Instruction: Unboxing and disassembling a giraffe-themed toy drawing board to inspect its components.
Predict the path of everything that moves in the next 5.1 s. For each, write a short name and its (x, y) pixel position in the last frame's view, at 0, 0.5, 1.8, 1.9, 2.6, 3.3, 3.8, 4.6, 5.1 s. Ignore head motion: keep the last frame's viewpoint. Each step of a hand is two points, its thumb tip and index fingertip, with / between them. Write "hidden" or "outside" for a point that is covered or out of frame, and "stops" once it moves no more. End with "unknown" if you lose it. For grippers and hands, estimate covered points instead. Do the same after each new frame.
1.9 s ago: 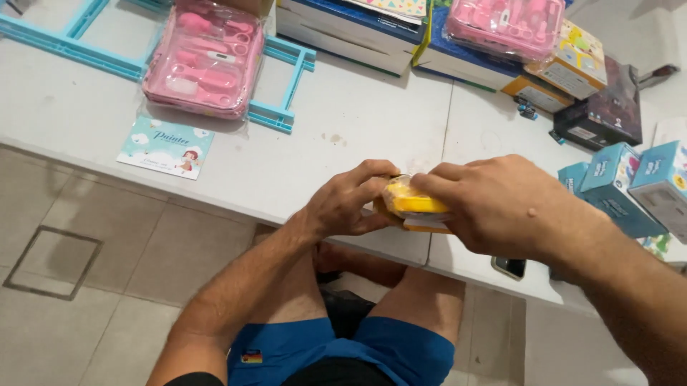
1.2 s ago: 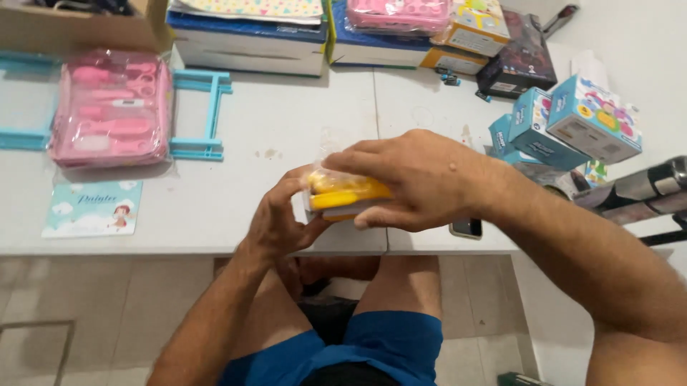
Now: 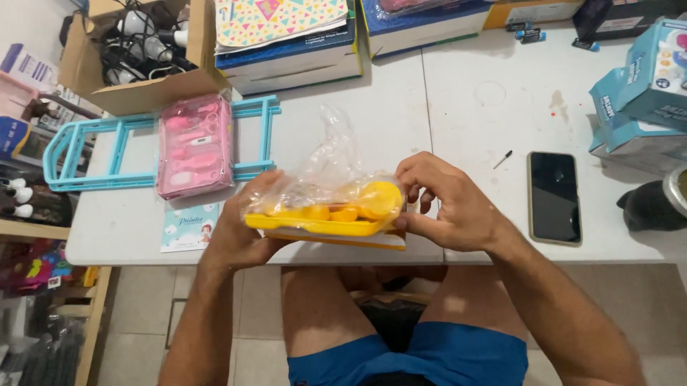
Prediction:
orange giraffe toy box: (327, 234) (336, 247) (354, 243) (353, 245) (353, 234) (347, 216) (351, 196) (331, 174) (380, 165)
bagged yellow drawing board toy: (324, 206) (326, 219) (358, 222) (357, 224) (359, 217) (355, 199) (347, 187) (335, 169) (390, 152)
left hand: (300, 231)/(281, 173) (304, 248)/(306, 209) (326, 243)/(344, 223) (329, 244)/(344, 227) (324, 290)/(349, 213) (326, 228)/(339, 190) (312, 209)/(300, 200) (291, 151)/(293, 143) (346, 106)/(359, 76)
right hand: (389, 226)/(400, 198) (397, 238)/(343, 198) (392, 202)/(371, 193) (391, 202)/(369, 191) (390, 191)/(375, 188) (380, 194)/(382, 187) (376, 189)/(376, 177) (378, 217)/(366, 183) (392, 114)/(392, 85)

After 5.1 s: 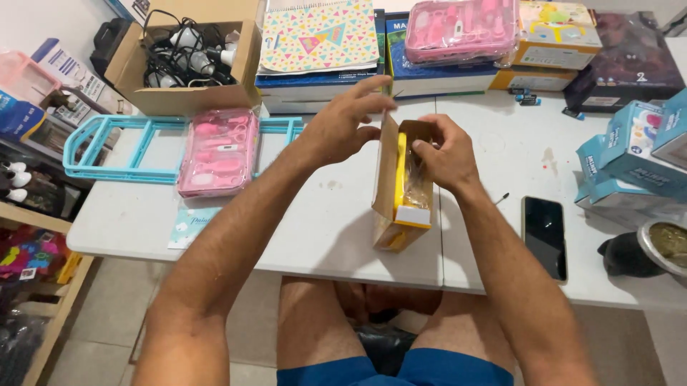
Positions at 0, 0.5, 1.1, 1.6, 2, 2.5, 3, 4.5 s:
orange giraffe toy box: (401, 188) (396, 206) (405, 209) (403, 204) (401, 212) (399, 209) (398, 212) (386, 242)
bagged yellow drawing board toy: (411, 177) (392, 205) (399, 202) (400, 195) (396, 208) hidden hidden hidden
left hand: (380, 132)/(397, 109) (358, 224)/(339, 186) (355, 180)/(363, 173) (364, 170)/(371, 168) (368, 223)/(355, 186) (360, 203)/(361, 194) (368, 227)/(367, 198) (330, 267)/(307, 208)
right hand: (416, 146)/(418, 122) (445, 163)/(447, 164) (456, 203)/(462, 181) (453, 206)/(453, 191) (450, 197)/(449, 176) (448, 201)/(443, 186) (433, 220)/(438, 195) (445, 279)/(456, 229)

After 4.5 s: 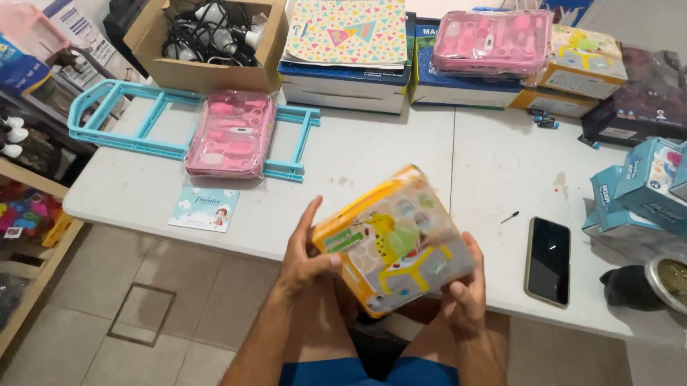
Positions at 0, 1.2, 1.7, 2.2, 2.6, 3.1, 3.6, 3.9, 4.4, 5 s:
orange giraffe toy box: (393, 241) (320, 36) (318, 55) stops
orange giraffe toy box: (585, 61) (585, 61) (585, 61) (597, 40) (638, 18) (443, 242) (384, 268) (378, 274) (368, 278) (369, 282)
left hand: (338, 259)/(318, 198) (290, 66)/(280, 58) (392, 267)/(386, 239) (384, 285)/(379, 258) (385, 261)/(385, 241) (392, 278)/(376, 229) (338, 301)/(332, 255) (329, 308)/(327, 261) (326, 294)/(326, 254) (333, 292)/(330, 252)
right hand: (453, 284)/(465, 235) (406, 256)/(411, 233) (582, 75)/(572, 92) (586, 50)/(578, 70) (626, 69)/(611, 73) (454, 299)/(464, 270) (435, 332)/(455, 282) (444, 331)/(446, 289) (432, 315)/(443, 270) (430, 322)/(436, 265)

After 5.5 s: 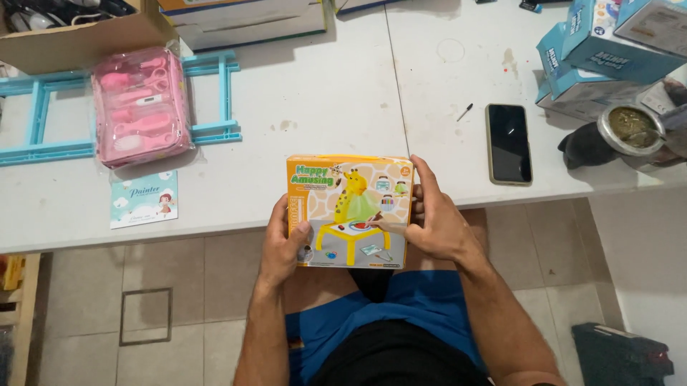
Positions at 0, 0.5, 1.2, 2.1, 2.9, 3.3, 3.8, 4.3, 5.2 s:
orange giraffe toy box: (349, 212) (343, 214) (316, 205) (317, 167) (317, 127) (316, 135) (295, 142) (293, 149) (268, 166)
bagged yellow drawing board toy: hidden hidden (372, 213) hidden hidden hidden (353, 136) (350, 138) (352, 144)
left hand: (311, 224)/(300, 191) (300, 220)/(298, 193) (269, 220)/(281, 197) (278, 182)/(275, 161) (276, 123)/(281, 122) (264, 127)/(271, 124) (246, 142)/(249, 135) (243, 153)/(245, 142) (217, 171)/(223, 160)
right hand: (413, 237)/(409, 158) (400, 219)/(423, 150) (412, 186)/(405, 172) (373, 145)/(361, 135) (352, 153)/(340, 125) (360, 135)/(354, 136) (375, 116)/(370, 121) (346, 134)/(351, 131) (391, 102)/(401, 117)

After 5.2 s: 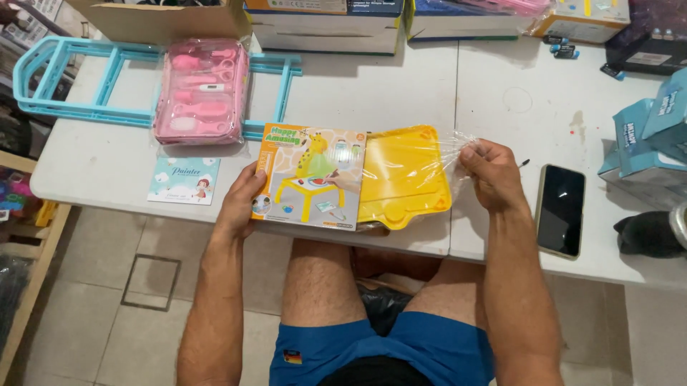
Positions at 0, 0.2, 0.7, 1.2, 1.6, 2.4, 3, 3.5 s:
orange giraffe toy box: (310, 177) (297, 182) (236, 192) (294, 166) (306, 149) (166, 73) (182, 98) (167, 100)
bagged yellow drawing board toy: (401, 177) (404, 179) (419, 165) (459, 173) (458, 181) (416, 164) (413, 168) (413, 170)
left hand: (261, 171)/(268, 161) (251, 175)/(256, 165) (183, 189)/(202, 161) (210, 134)/(261, 114) (226, 121)/(275, 106) (103, 87)/(134, 81) (124, 100)/(125, 97) (308, 187)/(305, 173)
right hand: (453, 146)/(458, 162) (467, 142)/(467, 160) (482, 162)/(492, 154) (480, 179)/(498, 166) (476, 178)/(494, 164) stops

